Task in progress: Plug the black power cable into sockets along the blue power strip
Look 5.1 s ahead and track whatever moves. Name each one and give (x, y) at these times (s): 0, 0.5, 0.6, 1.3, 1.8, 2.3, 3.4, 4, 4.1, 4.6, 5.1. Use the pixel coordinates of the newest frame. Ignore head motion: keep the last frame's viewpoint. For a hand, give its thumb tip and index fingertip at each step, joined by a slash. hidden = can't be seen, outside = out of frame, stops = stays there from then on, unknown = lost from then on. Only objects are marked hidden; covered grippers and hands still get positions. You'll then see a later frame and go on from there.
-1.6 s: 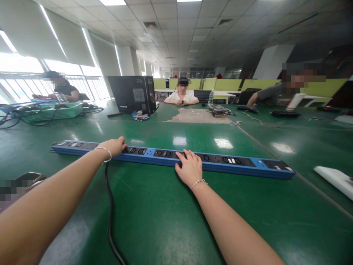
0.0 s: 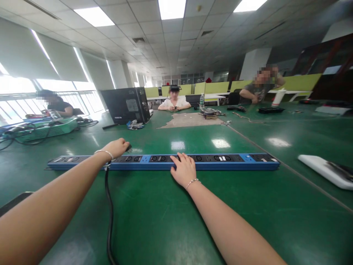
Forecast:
black power cable: (116, 209) (118, 206) (118, 206) (120, 204) (121, 205) (124, 203) (128, 194) (154, 197) (153, 197) (153, 196) (156, 198)
right hand: (172, 167)/(170, 157) (172, 167)/(170, 157) (172, 167)/(170, 157) (172, 167)/(171, 157) (172, 167)/(171, 157) (179, 168)/(182, 153) (180, 169)/(178, 158) stops

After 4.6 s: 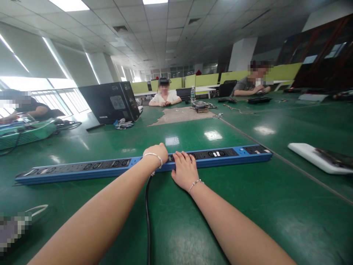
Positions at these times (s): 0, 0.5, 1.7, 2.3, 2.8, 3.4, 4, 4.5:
black power cable: (147, 202) (150, 204) (153, 201) (158, 203) (159, 202) (211, 197) (214, 199) (213, 203)
left hand: (164, 153)/(162, 151) (164, 155)/(163, 154) (160, 166)/(158, 155) (159, 165)/(157, 155) (159, 164)/(158, 155) stops
right hand: (174, 169)/(173, 155) (175, 168)/(173, 155) (162, 169)/(158, 156) (161, 160)/(160, 153) (160, 158)/(162, 152) (199, 147)/(199, 145) (201, 151)/(200, 148) (201, 153)/(202, 149)

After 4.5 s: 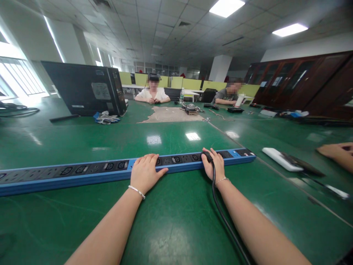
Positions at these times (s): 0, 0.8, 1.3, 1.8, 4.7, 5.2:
black power cable: (216, 202) (220, 205) hidden hidden (256, 206) (254, 204)

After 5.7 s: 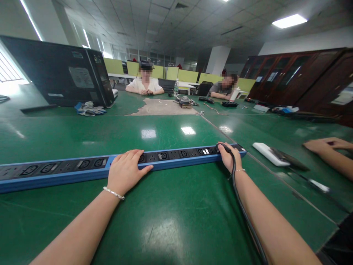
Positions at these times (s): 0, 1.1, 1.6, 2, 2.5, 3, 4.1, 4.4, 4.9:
black power cable: (238, 198) hidden (214, 198) (207, 199) (205, 202) (206, 208) (187, 203) (173, 205) (166, 209)

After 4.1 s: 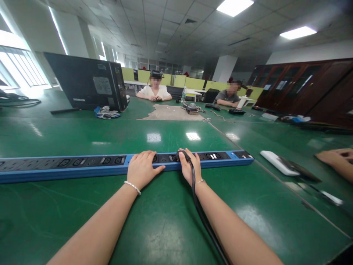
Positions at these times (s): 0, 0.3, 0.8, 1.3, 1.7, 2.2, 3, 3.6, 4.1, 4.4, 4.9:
black power cable: (196, 202) (183, 204) (176, 207) (168, 209) (167, 210) (165, 210) (165, 207) (165, 208) (164, 207) (163, 207) (168, 202)
left hand: (163, 166)/(156, 154) (162, 166)/(157, 154) (160, 164)/(157, 154) (159, 163)/(157, 155) (160, 163)/(160, 149) (162, 165)/(169, 154) (164, 160)/(169, 154) (165, 162)/(169, 154) (165, 160)/(167, 153) (165, 160)/(167, 154) (168, 149)/(167, 140)
right hand: (180, 153)/(177, 152) (166, 153)/(164, 152) (162, 152)/(164, 150) (161, 155)/(165, 150) (162, 158)/(165, 151) (167, 167)/(165, 152) (170, 166)/(166, 153) (169, 165)/(165, 154) stops

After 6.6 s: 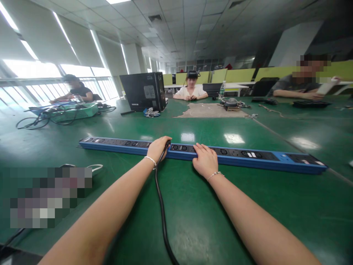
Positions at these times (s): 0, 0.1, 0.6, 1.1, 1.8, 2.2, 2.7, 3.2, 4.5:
black power cable: (161, 200) (164, 203) (164, 202) (158, 191) (154, 186) (154, 182) (154, 177) (155, 179) (130, 179)
left hand: (169, 145)/(172, 140) (169, 145)/(172, 140) (166, 146)/(168, 139) (166, 146)/(167, 139) (167, 148)/(169, 142) (167, 148)/(168, 142) (168, 148)/(168, 142) (169, 148)/(168, 142) (142, 142)/(141, 137)

